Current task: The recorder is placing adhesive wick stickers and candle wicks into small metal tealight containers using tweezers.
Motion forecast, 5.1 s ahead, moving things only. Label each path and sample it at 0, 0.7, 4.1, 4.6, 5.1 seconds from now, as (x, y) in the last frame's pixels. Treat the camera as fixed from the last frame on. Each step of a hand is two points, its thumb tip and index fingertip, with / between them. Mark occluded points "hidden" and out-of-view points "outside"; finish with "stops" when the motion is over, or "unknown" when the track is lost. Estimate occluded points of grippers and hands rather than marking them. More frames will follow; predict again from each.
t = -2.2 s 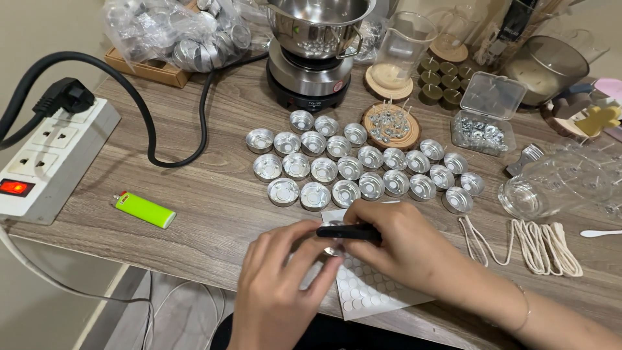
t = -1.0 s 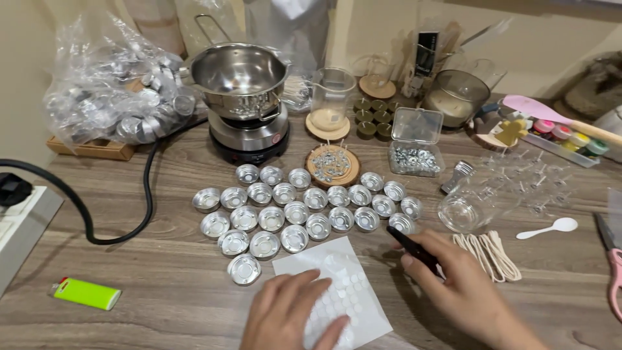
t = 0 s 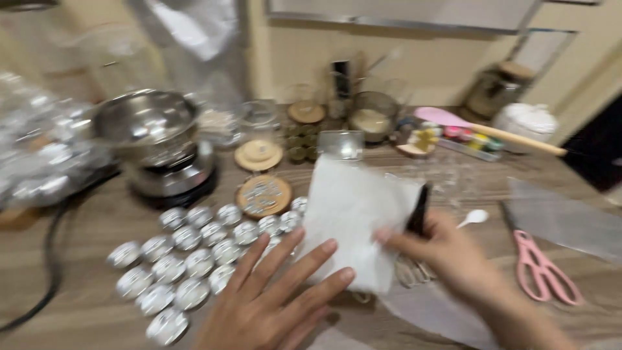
black tweezers: (419, 212) (583, 207) hidden hidden hidden
white sheet of wick stickers: (358, 222) (546, 224) hidden hidden hidden
left hand: (321, 310)/(344, 271) (274, 266)/(267, 228) (259, 259)/(252, 239) (253, 271)/(248, 252) (253, 268)/(247, 248)
right hand: (390, 236)/(381, 234) (562, 228)/(590, 231) unknown

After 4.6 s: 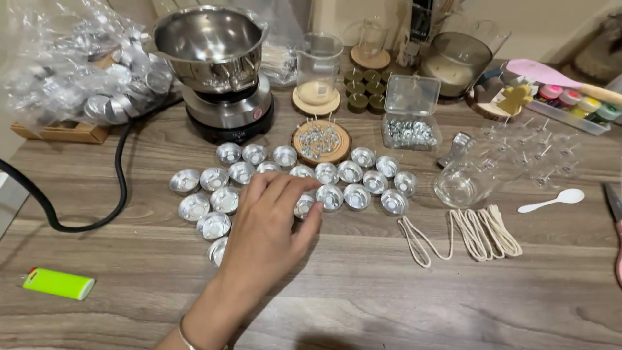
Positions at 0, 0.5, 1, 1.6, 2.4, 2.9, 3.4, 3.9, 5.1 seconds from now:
black tweezers: hidden hidden (423, 180) (422, 179) (401, 195) (416, 192) (396, 224) (391, 224) (388, 218)
aluminium tealight cup: (357, 196) (357, 196) (357, 196) (357, 196) (357, 210) (354, 210) (351, 212) stops
left hand: (318, 206)/(314, 185) (319, 202)/(313, 181) (309, 182)/(308, 164) (313, 178)/(310, 167) (357, 231)/(344, 187) (360, 235)/(347, 192) (349, 231)/(341, 197) (348, 233)/(342, 201) (350, 234)/(342, 202)

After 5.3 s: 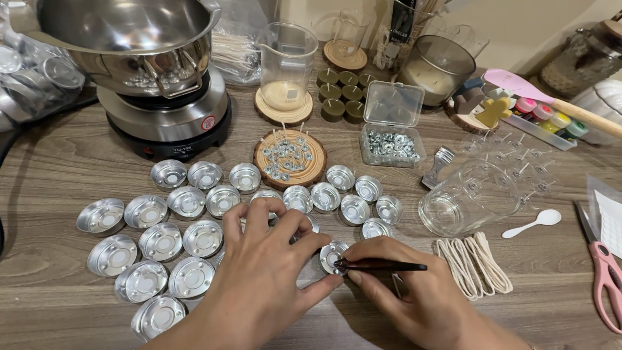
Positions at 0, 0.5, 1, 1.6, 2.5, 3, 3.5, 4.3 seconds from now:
black tweezers: (381, 265) (379, 270) (380, 272) (413, 310) (417, 214) (414, 280) (407, 274) (402, 179)
left hand: (334, 284)/(324, 242) (336, 285)/(323, 242) (334, 287)/(323, 242) (334, 280)/(323, 240) (336, 281)/(325, 238) (335, 285)/(328, 236) (346, 297)/(340, 262) (346, 275)/(327, 253)
right hand: (354, 282)/(352, 256) (353, 283)/(350, 259) (352, 282)/(350, 260) (380, 314)/(372, 295) (407, 241)/(389, 220) (388, 309)/(373, 293) (383, 300)/(367, 289) (374, 203)/(370, 180)

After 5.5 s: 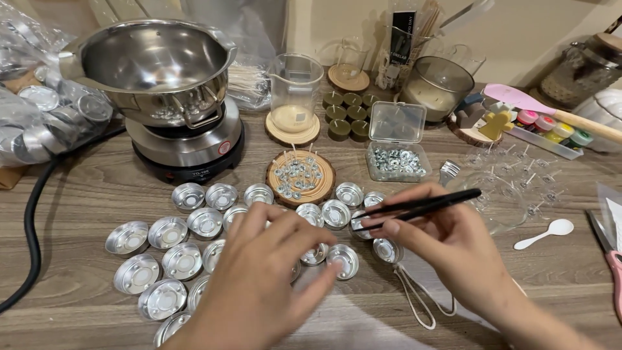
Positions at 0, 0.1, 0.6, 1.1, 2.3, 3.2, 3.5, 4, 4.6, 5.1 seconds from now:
black tweezers: (418, 208) (422, 214) (368, 284) (372, 275) (403, 243) (445, 207) (410, 142) (367, 148) (352, 161) (407, 205)
aluminium tealight cup: (342, 262) (342, 262) (349, 272) (357, 270) (376, 272) (334, 259) stops
short wick with metal tab: hidden hidden hidden hidden hidden hidden hidden hidden (313, 170) (353, 211)
left hand: (330, 261)/(321, 243) (341, 293)/(327, 236) (337, 298)/(325, 255) (362, 302)/(340, 253) (359, 296)/(347, 252) (333, 284)/(322, 247) (334, 283)/(322, 238) (331, 284)/(325, 239) (331, 287)/(323, 241) (334, 289)/(322, 242)
right hand: (391, 227)/(390, 206) (393, 233)/(392, 212) (362, 286)/(351, 269) (370, 288)/(355, 271) (404, 262)/(396, 246) (419, 216)/(422, 211) (383, 140)/(372, 164) (351, 156)/(354, 140) (334, 167)/(340, 166) (378, 213)/(380, 211)

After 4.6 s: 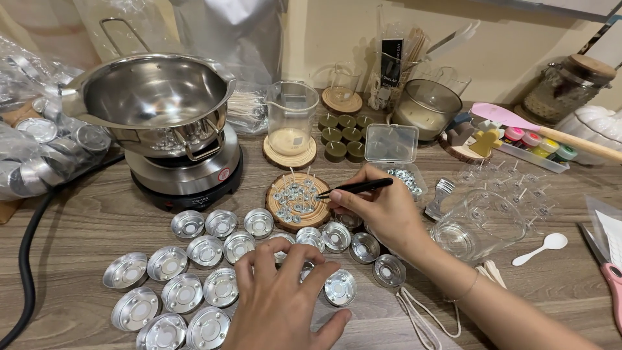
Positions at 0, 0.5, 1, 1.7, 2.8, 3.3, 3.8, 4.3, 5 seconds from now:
black tweezers: (356, 188) (413, 233) (395, 295) (398, 297) (409, 292) (400, 300) (401, 288) (406, 287) (409, 290)
aluminium tealight cup: (339, 288) (339, 288) (342, 295) (342, 294) (342, 295) (347, 299) (347, 300) (351, 301) (352, 314)
short wick with metal tab: (317, 197) (360, 240) (339, 296) (342, 294) (343, 296) (346, 299) (348, 299) (351, 300) (352, 304)
left hand: (339, 319)/(329, 270) (343, 322)/(329, 272) (345, 324)/(330, 278) (343, 322)/(328, 277) (344, 325)/(328, 281) (347, 332)/(334, 285) (348, 334)/(334, 286) (352, 333)/(335, 286) (354, 339)/(339, 309)
right hand: (338, 193)/(344, 192) (385, 241)/(387, 239) (373, 301)/(376, 294) (371, 305)/(372, 294) (381, 302)/(384, 290) (371, 311)/(378, 304) (381, 292)/(386, 294) (385, 291)/(388, 292) (390, 293)/(394, 295)

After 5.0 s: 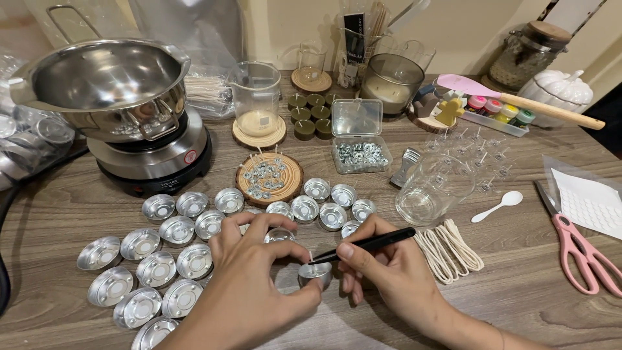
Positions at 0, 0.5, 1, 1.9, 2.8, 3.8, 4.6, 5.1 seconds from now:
black tweezers: (363, 246) (422, 214) (419, 211) (371, 236) (381, 234) (403, 206) (408, 206) (404, 210)
aluminium tealight cup: (314, 273) (325, 252) stops
short wick with metal tab: (312, 263) (326, 254) stops
short wick with metal tab: hidden hidden (273, 185) (285, 236) (297, 238) (313, 261) (303, 249) (307, 232)
left hand: (314, 294)/(302, 270) (322, 278)/(314, 242) (270, 202)/(266, 188) (288, 243)/(280, 228) (285, 245)/(271, 221) (302, 279)/(294, 259) (305, 259)/(297, 244) (296, 242)/(283, 226)
right hand: (346, 249)/(352, 252) (404, 214)/(405, 214) (402, 210)/(400, 208) (346, 249)/(348, 237) (358, 244)/(360, 232) (382, 213)/(382, 209) (384, 214)/(385, 208) (381, 218)/(378, 206)

